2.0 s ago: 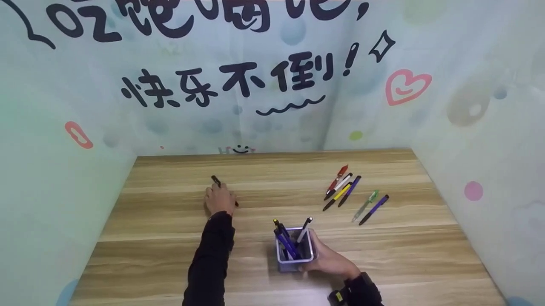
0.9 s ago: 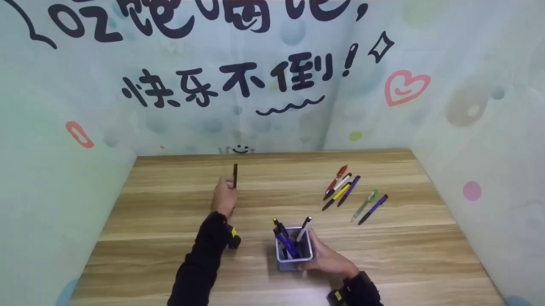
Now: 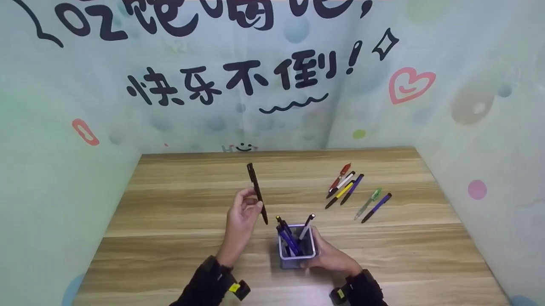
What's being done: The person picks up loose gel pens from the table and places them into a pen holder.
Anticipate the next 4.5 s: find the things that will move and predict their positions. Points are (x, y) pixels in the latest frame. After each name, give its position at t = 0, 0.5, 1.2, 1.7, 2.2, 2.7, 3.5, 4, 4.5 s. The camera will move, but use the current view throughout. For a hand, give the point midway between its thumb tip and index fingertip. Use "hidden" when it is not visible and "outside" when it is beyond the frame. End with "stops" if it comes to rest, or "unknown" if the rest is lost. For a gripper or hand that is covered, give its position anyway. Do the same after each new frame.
black gel pen: (257, 194) (281, 233) (283, 248) stops
left hand: (259, 191) (282, 229) (285, 241) (271, 233) (285, 240) (293, 236) stops
right hand: (298, 242) (298, 242) (298, 243) (298, 241) (298, 242) (298, 241) (298, 242) (334, 222) (374, 200)

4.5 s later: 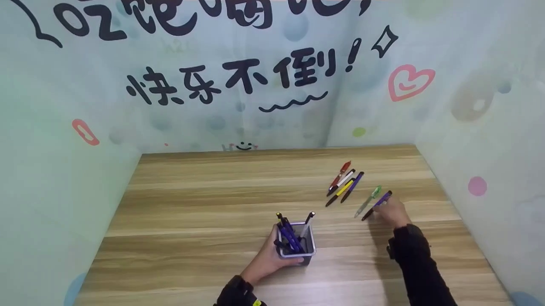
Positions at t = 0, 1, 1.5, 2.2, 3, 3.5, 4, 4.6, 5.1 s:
blue gel pen with black grip: (377, 206) (383, 210) (377, 214) (353, 223) (306, 229) (303, 231) (296, 234) (301, 234) (303, 235)
right hand: (375, 198) (381, 203) (375, 209) (350, 218) (303, 222) (297, 225) (291, 226) (306, 218) (327, 207)

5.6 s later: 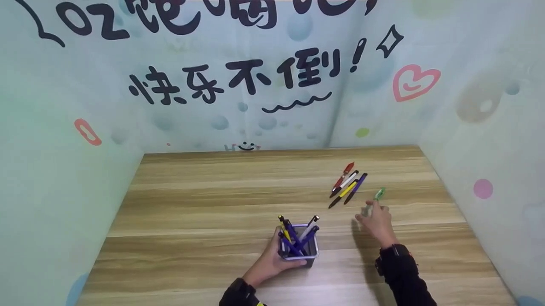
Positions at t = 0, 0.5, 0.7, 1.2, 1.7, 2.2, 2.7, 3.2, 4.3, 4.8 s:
clear green gel pen: (374, 201) (375, 199) (374, 197) (374, 196) (379, 199) (370, 196) (349, 209) (309, 227) (295, 232) (293, 235)
right hand: (361, 202) (367, 191) (369, 191) (374, 192) (380, 193) (370, 186) (341, 203) (302, 224) (290, 225) (322, 186)

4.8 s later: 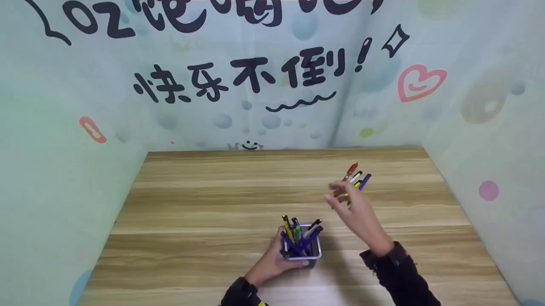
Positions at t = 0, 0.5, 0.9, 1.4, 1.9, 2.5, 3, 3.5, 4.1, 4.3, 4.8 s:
blue gel pen with black grip: (362, 185) (362, 185) (362, 185) (362, 185) (362, 185) (362, 185) (362, 189) (367, 196) (368, 196) (366, 193) (359, 185)
right hand: (326, 186) (358, 176) (354, 186) (353, 189) (353, 189) (351, 189) (352, 188) (355, 190) (362, 194) (360, 190) (357, 181)

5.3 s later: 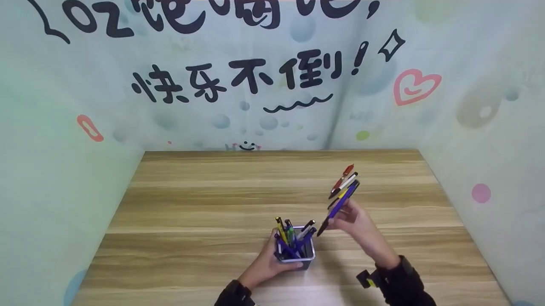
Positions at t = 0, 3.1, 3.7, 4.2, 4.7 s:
blue gel pen with black grip: (339, 208) (294, 239) stops

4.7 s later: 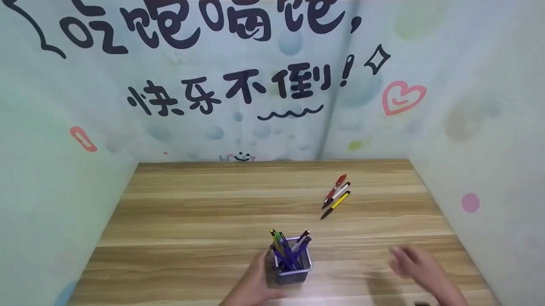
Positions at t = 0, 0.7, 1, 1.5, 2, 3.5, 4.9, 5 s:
yellow gel pen with black grip: (336, 205) (336, 205) (335, 204) (339, 206) (344, 208) (338, 215) (297, 240) (296, 242)
left hand: (273, 262) (294, 249) stops
right hand: (384, 235) (343, 189) (336, 195) (338, 198) (343, 199) (337, 205) (295, 237) (294, 239)

